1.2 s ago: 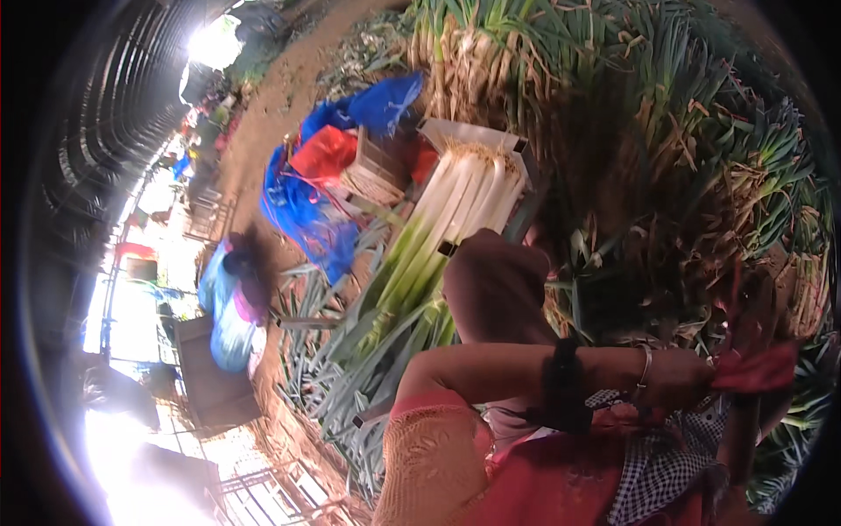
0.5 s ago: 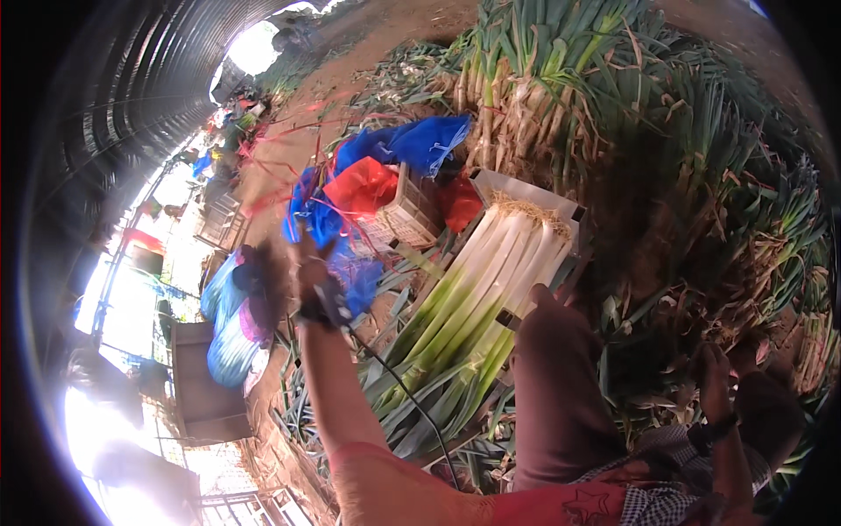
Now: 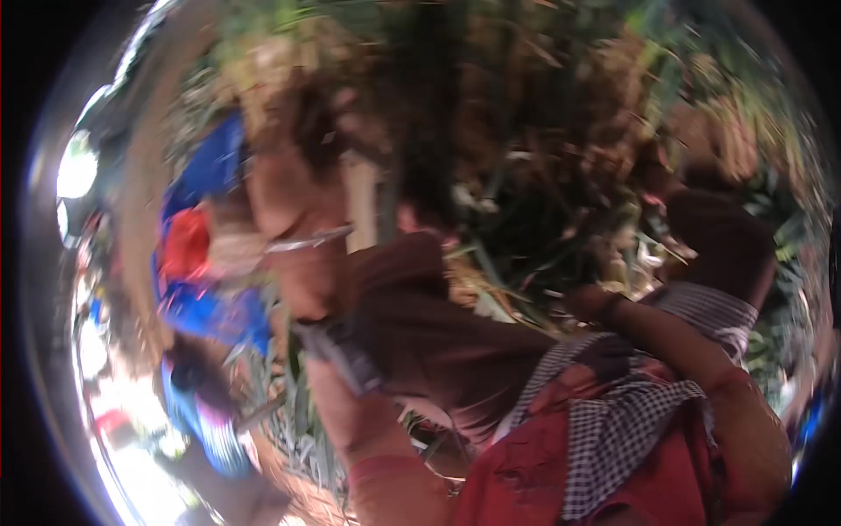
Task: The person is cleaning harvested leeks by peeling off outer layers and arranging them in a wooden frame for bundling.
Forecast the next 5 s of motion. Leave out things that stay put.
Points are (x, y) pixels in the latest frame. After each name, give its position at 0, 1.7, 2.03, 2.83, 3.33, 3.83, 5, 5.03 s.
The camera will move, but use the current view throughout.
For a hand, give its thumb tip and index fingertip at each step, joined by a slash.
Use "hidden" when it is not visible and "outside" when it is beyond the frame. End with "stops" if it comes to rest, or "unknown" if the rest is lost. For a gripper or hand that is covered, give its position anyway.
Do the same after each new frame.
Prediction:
slender leek: hidden (514, 61) (525, 129) (527, 132) (510, 139) (517, 120) (447, 89) (450, 91)
left hand: (285, 97)/(303, 73) (394, 95)/(417, 84) (419, 100)/(429, 94) (503, 59)/(467, 38) (485, 49)/(447, 29) (462, 28)/(432, 29) (350, 20)/(324, 42) (346, 25)/(322, 46)
right hand: (571, 308)/(569, 304) (487, 89)/(503, 96) (507, 169)/(498, 184) (551, 151)/(518, 147) (517, 143)/(502, 133) (527, 155)/(541, 132) (578, 258)/(571, 250) (574, 254)/(566, 246)

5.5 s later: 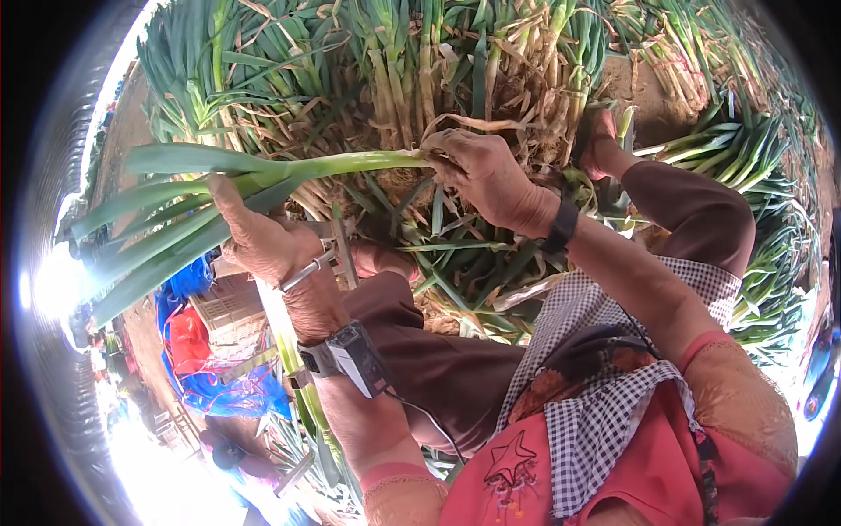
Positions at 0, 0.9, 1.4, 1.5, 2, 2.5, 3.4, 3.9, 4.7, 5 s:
slender leek: (342, 163) (349, 164) (348, 171) (348, 172) (340, 174) (310, 211) (301, 220) (286, 214) (279, 227) (272, 228)
left hand: (211, 183)/(225, 175) (217, 179)/(230, 174) (221, 179)/(233, 175) (222, 180)/(234, 174) (218, 181)/(260, 135) (182, 215)/(208, 182) (177, 261)/(193, 217) (153, 249)/(180, 220) (171, 212)/(204, 172) (157, 257)/(187, 226)
right hand: (435, 168)/(428, 143) (433, 174)/(427, 148) (435, 184)/(421, 163) (433, 184)/(427, 165) (446, 145)/(436, 155) (464, 218)/(464, 208) (469, 232)/(466, 220) (565, 234)/(556, 219) (461, 240)/(455, 214) (427, 206)/(421, 179)

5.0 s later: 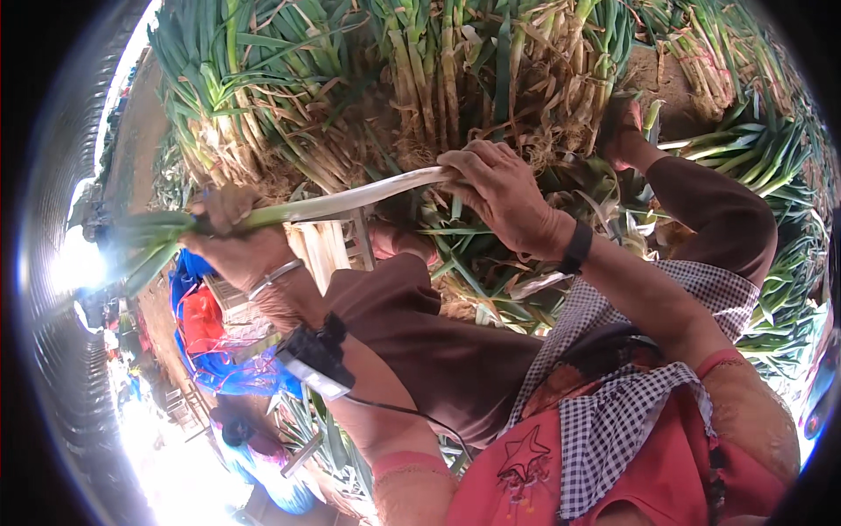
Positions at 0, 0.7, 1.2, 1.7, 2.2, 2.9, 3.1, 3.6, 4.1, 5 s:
slender leek: (286, 212) (324, 190) (355, 204) (343, 192) (338, 200) (340, 202) (340, 201) (341, 200) (344, 210) (535, 242)
left hand: (168, 241)/(199, 210) (209, 212)/(254, 171) (207, 191)/(255, 140) (200, 206)/(254, 160) (210, 209)/(260, 173) (214, 203)/(263, 175) (212, 203)/(259, 175) (223, 203)/(269, 173) (199, 213)/(245, 186) (236, 209)/(393, 176)
right hand: (449, 191)/(443, 164) (378, 178)/(387, 166) (456, 125)/(452, 141) (472, 214)/(472, 188) (468, 199)/(468, 181) (480, 203)/(468, 182) (481, 207)/(462, 178) (472, 203)/(459, 178) (497, 208)/(484, 185) (631, 237)/(631, 210)

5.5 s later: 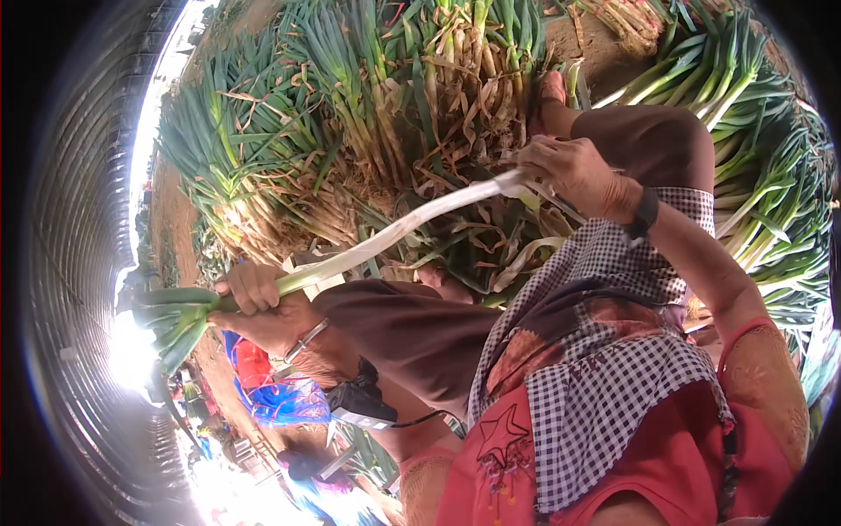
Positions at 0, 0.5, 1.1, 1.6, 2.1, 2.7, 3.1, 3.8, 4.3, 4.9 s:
slender leek: (302, 277) (305, 288) (342, 285) (320, 303) (278, 275) (257, 245) (256, 249) (266, 237) (311, 193) (318, 192)
thick leafy leek: hidden hidden hidden hidden hidden (357, 110) (358, 120) (372, 121) (319, 149) (347, 171)
left hand: (202, 321)/(222, 292) (218, 319)/(237, 295) (260, 282)/(287, 263) (248, 301)/(258, 296) (222, 295)/(235, 285) (258, 232)/(275, 233) (258, 236)/(275, 234) (273, 217)/(289, 222) (318, 176)/(329, 174) (311, 163)/(313, 166)
right hand: (534, 175)/(528, 162) (442, 223)/(447, 208) (380, 227)/(408, 235) (436, 231)/(431, 240) (483, 162)/(486, 155) (377, 158)/(388, 145) (374, 186)/(387, 177) (458, 216)/(463, 220) (442, 234)/(446, 240) (379, 183)/(379, 164)

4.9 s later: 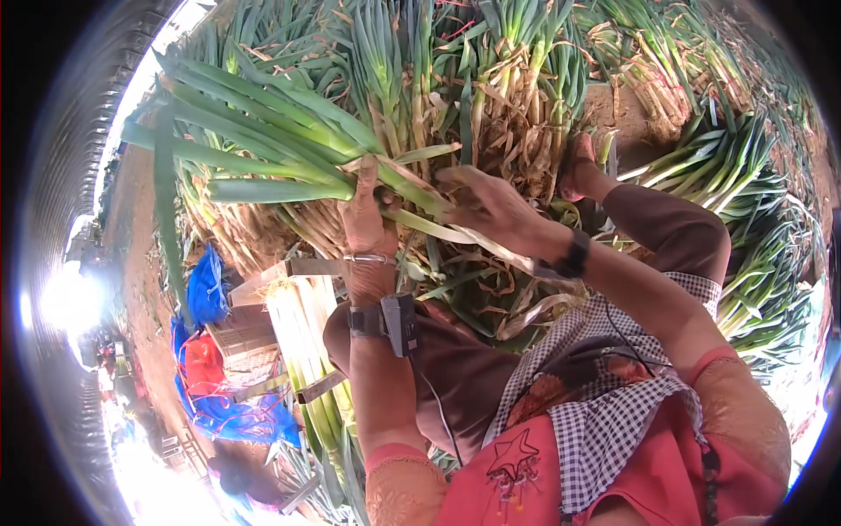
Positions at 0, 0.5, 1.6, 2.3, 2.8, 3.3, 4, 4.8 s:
slender leek: (368, 200) (360, 227) (376, 233) (376, 241) (385, 240) (399, 239) (395, 243) (357, 246)
thick leafy leek: (405, 184) (398, 212) (421, 211) (415, 225) (418, 222) (432, 222) (425, 223) (388, 230)
left hand: (372, 161)/(368, 165) (358, 186)/(350, 188) (369, 187)/(361, 170) (370, 193)/(351, 185) (368, 190)/(360, 178) (393, 197)/(390, 162) (388, 193)/(379, 183) (323, 177)/(294, 184)
right hand: (448, 211)/(450, 189) (424, 216)/(412, 183) (445, 213)/(434, 219) (418, 223)/(402, 209) (465, 262)/(448, 253) (462, 247)/(461, 227) (493, 267)/(499, 247) (476, 272)/(458, 258)

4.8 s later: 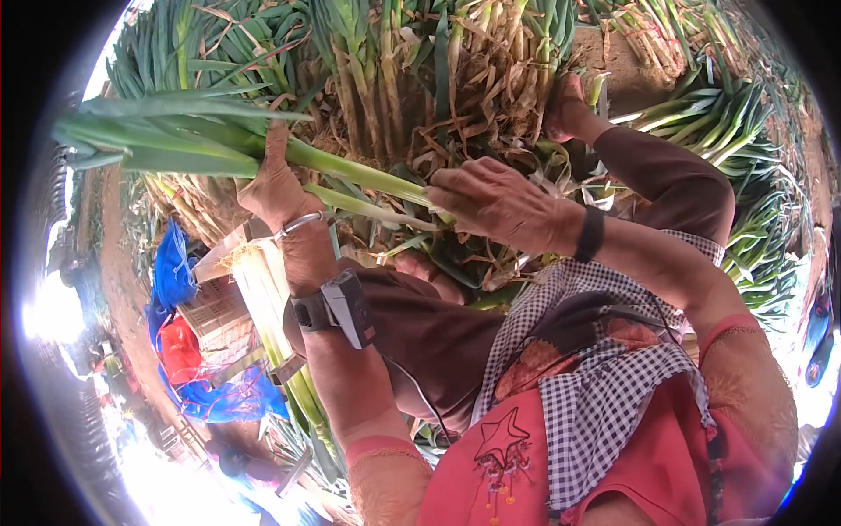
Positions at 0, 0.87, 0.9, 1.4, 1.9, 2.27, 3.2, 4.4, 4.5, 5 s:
slender leek: (319, 195) (303, 202) (302, 200) (322, 192) (323, 189) (309, 186) (306, 193) (241, 191) (236, 183) (259, 214)
thick leafy leek: (355, 172) (338, 170) (338, 170) (338, 165) (339, 162) (329, 158) (303, 156) (291, 199) (290, 192) (293, 220)
left hand: (274, 116)/(244, 130) (244, 148)/(247, 167) (247, 145)/(251, 164) (273, 140)/(273, 129) (282, 134)/(275, 134) (276, 132)/(260, 139) (263, 138)/(253, 146) (241, 154)/(244, 154) (237, 149)/(241, 149) (221, 182)/(223, 193)
right hand: (462, 217)/(441, 200) (448, 188)/(443, 164) (443, 188)/(436, 164) (415, 205)/(419, 176) (426, 197)/(435, 176) (405, 174)/(409, 152) (486, 154)/(473, 140) (474, 282)/(475, 263) (480, 274)/(485, 259) (561, 289)/(569, 285)

